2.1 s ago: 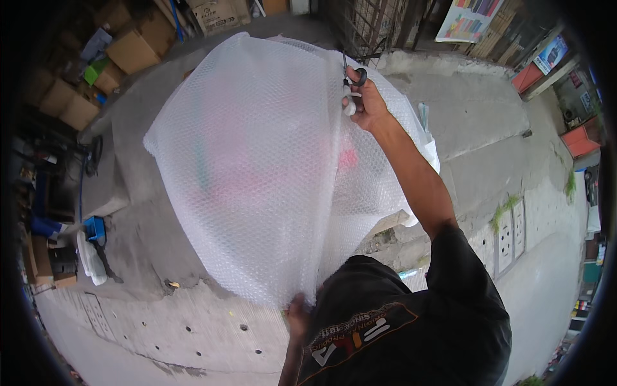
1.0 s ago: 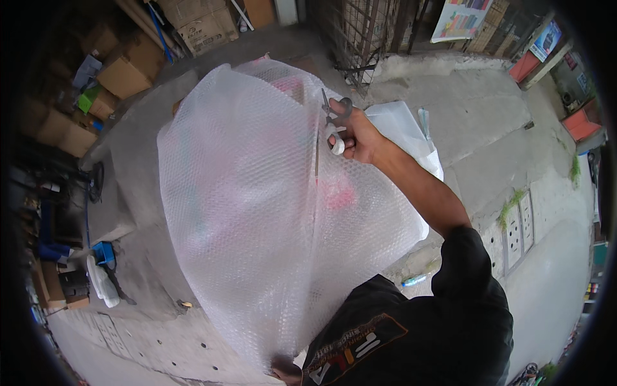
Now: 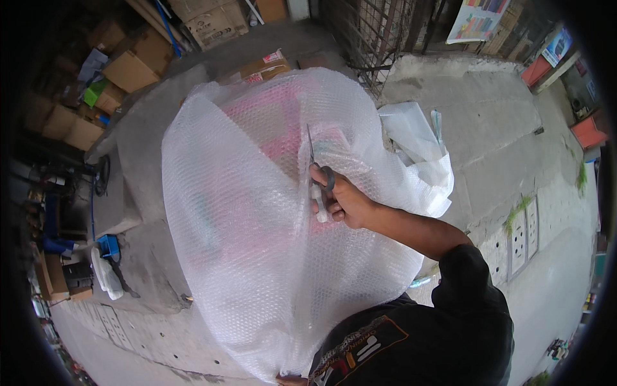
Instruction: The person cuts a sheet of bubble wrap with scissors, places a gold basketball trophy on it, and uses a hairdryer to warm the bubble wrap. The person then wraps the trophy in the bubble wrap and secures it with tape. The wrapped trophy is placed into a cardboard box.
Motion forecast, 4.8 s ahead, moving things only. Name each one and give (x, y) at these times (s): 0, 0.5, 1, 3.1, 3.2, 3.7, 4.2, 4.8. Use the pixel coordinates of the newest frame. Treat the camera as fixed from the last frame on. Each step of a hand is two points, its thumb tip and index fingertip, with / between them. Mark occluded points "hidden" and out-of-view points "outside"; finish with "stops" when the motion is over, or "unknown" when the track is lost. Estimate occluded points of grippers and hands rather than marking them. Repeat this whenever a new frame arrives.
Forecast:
bubble wrap sheet: (246, 227) (249, 226) (259, 228) outside outside (112, 367) (98, 368) (90, 363)
scissors with gray and white handles: (317, 179) (305, 138) (339, 49) hidden hidden hidden hidden hidden
left hand: (274, 371)/(274, 367) (278, 371)/(281, 367) (279, 366)/(285, 365) (113, 385)/(108, 380) (110, 379)/(106, 373) (103, 364)/(103, 357) (91, 379)/(89, 378) unknown
right hand: (312, 165)/(319, 188) (299, 121)/(304, 143) (334, 29)/(336, 41) (184, 129)/(185, 122) (162, 150)/(161, 143) (100, 363)/(93, 366) (91, 359)/(94, 360) (88, 341)/(88, 342)

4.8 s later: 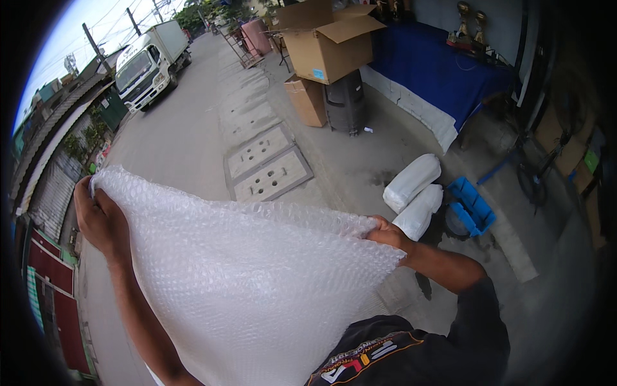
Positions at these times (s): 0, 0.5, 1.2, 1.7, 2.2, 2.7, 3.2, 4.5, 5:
bubble wrap sheet: (246, 275) (292, 113) (407, 60) (420, 40) (423, 69) (422, 60) (420, 49) (414, 50) (417, 55)
left hand: (92, 191)/(89, 175) (293, 34)/(288, 28) (389, 13)/(388, 10) outside (407, 29)/(400, 25) (401, 30)/(399, 30) (398, 35)/(396, 35) (395, 31)/(396, 27) (396, 29)/(395, 25)
right hand: (359, 250)/(345, 240) (326, 163)/(355, 113) (453, 38)/(463, 45) (455, 28)/(459, 36) (463, 48)/(467, 52) (432, 32)/(441, 30) (428, 40)/(430, 41) (403, 56)/(408, 65) (435, 47)/(445, 47)

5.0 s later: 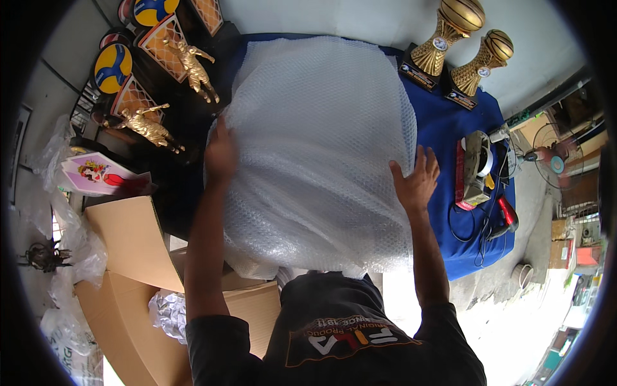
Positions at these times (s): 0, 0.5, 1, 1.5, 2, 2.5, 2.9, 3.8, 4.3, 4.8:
bubble wrap sheet: (318, 159) (338, 153) (358, 176) stops
clear plastic bag: (63, 193) (63, 193) (63, 193) (52, 206) (72, 219) (220, 135) (265, 118) (337, 69) (281, 87) (281, 87)
large gold basketball trophy: (441, 41) (441, 41) (441, 41) (441, 41) (441, 41) (441, 41) (441, 41) (436, 38) (398, 42) (358, 74)
left hand: (233, 129)/(219, 114) (243, 138)/(239, 140) (313, 183)/(296, 156) (65, 219)/(48, 221) (104, 250)/(98, 246) unknown
right hand: (390, 165)/(412, 149) (423, 147)/(427, 141) (366, 152)/(375, 128) (384, 140)/(389, 116) (353, 137)/(348, 116) (272, 55)/(259, 66) (332, 59)/(322, 59) (427, 47)/(438, 41) (408, 84)/(392, 42) (515, 163)/(522, 162)

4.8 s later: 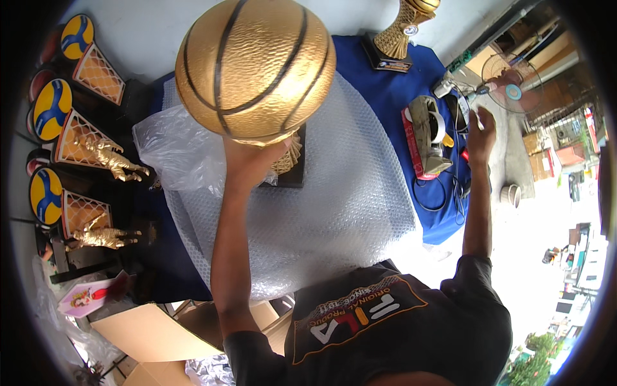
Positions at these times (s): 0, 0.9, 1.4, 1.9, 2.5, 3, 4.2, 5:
large gold basketball trophy: (265, 101) (284, 101) (275, 97) (271, 96) (267, 97) (266, 98) (254, 102) (252, 103)
red and black hairdryer: (466, 155) (480, 169) (442, 169) (378, 129) (371, 128) (373, 124) (360, 148) (360, 153)
left hand: (290, 135)/(274, 107) (298, 124)/(279, 98) (292, 125)/(272, 95) (295, 122)/(271, 97) (300, 121)/(274, 103) (300, 122)/(260, 97) (291, 121)/(244, 101) (290, 122)/(249, 102)
right hand: (470, 116)/(477, 111) (482, 173)/(481, 179) (438, 203)/(440, 182) (385, 145)/(382, 147) (376, 137)/(374, 144) (381, 135)/(376, 143) (372, 152)/(367, 164) (371, 159)/(363, 168)

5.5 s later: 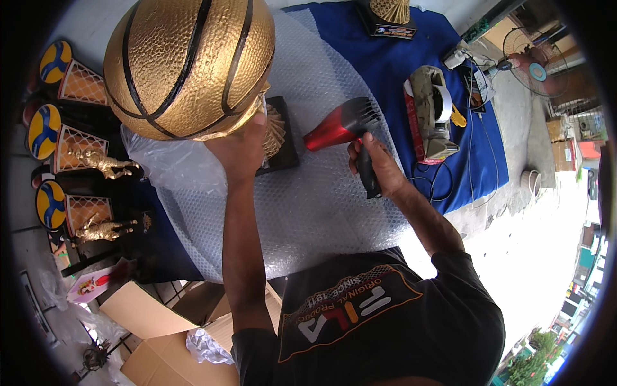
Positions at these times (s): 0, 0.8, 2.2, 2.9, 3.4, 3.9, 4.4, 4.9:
large gold basketball trophy: (210, 95) (209, 94) (194, 109) (197, 107) (201, 97) (198, 102) (194, 106) (196, 109)
left hand: (256, 107)/(213, 88) (264, 118)/(224, 95) (246, 105)/(203, 100) (257, 112)/(216, 94) (260, 105)/(220, 91) (262, 112)/(220, 95) (253, 117)/(212, 95) (262, 129)/(216, 98)
right hand: (369, 132)/(357, 149) (361, 134)/(349, 154) (367, 131)/(354, 149) (331, 185)/(339, 155) (304, 181)/(310, 145) (303, 185)/(309, 146) (298, 187)/(307, 140) (303, 192)/(310, 158)

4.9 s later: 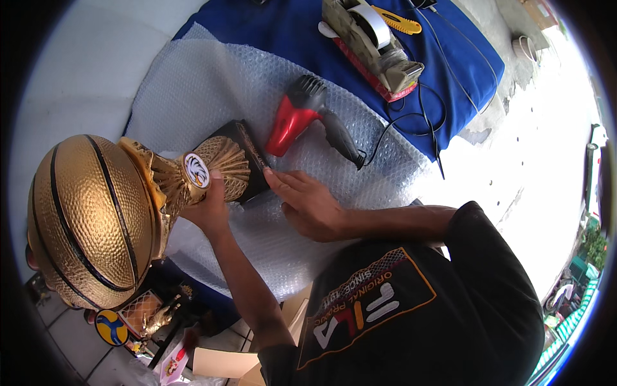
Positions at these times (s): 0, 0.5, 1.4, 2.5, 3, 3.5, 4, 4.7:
large gold basketball trophy: (152, 198) (146, 255) (154, 281) (163, 232) (169, 236) stops
red and black hairdryer: (303, 112) (303, 112) (303, 112) (284, 85) (266, 91) (266, 89) (268, 90) (270, 94)
left hand: (213, 173)/(163, 172) (163, 242)/(151, 208) (154, 283)/(139, 239) (195, 206)/(155, 208) (205, 206)/(163, 205) stops
right hand: (288, 201)/(274, 167) (200, 198)/(197, 135) (221, 223)/(188, 174) (311, 102)/(323, 96) (291, 104)/(305, 93) (292, 103)/(306, 92) (292, 104)/(308, 93) (291, 114)/(303, 95)

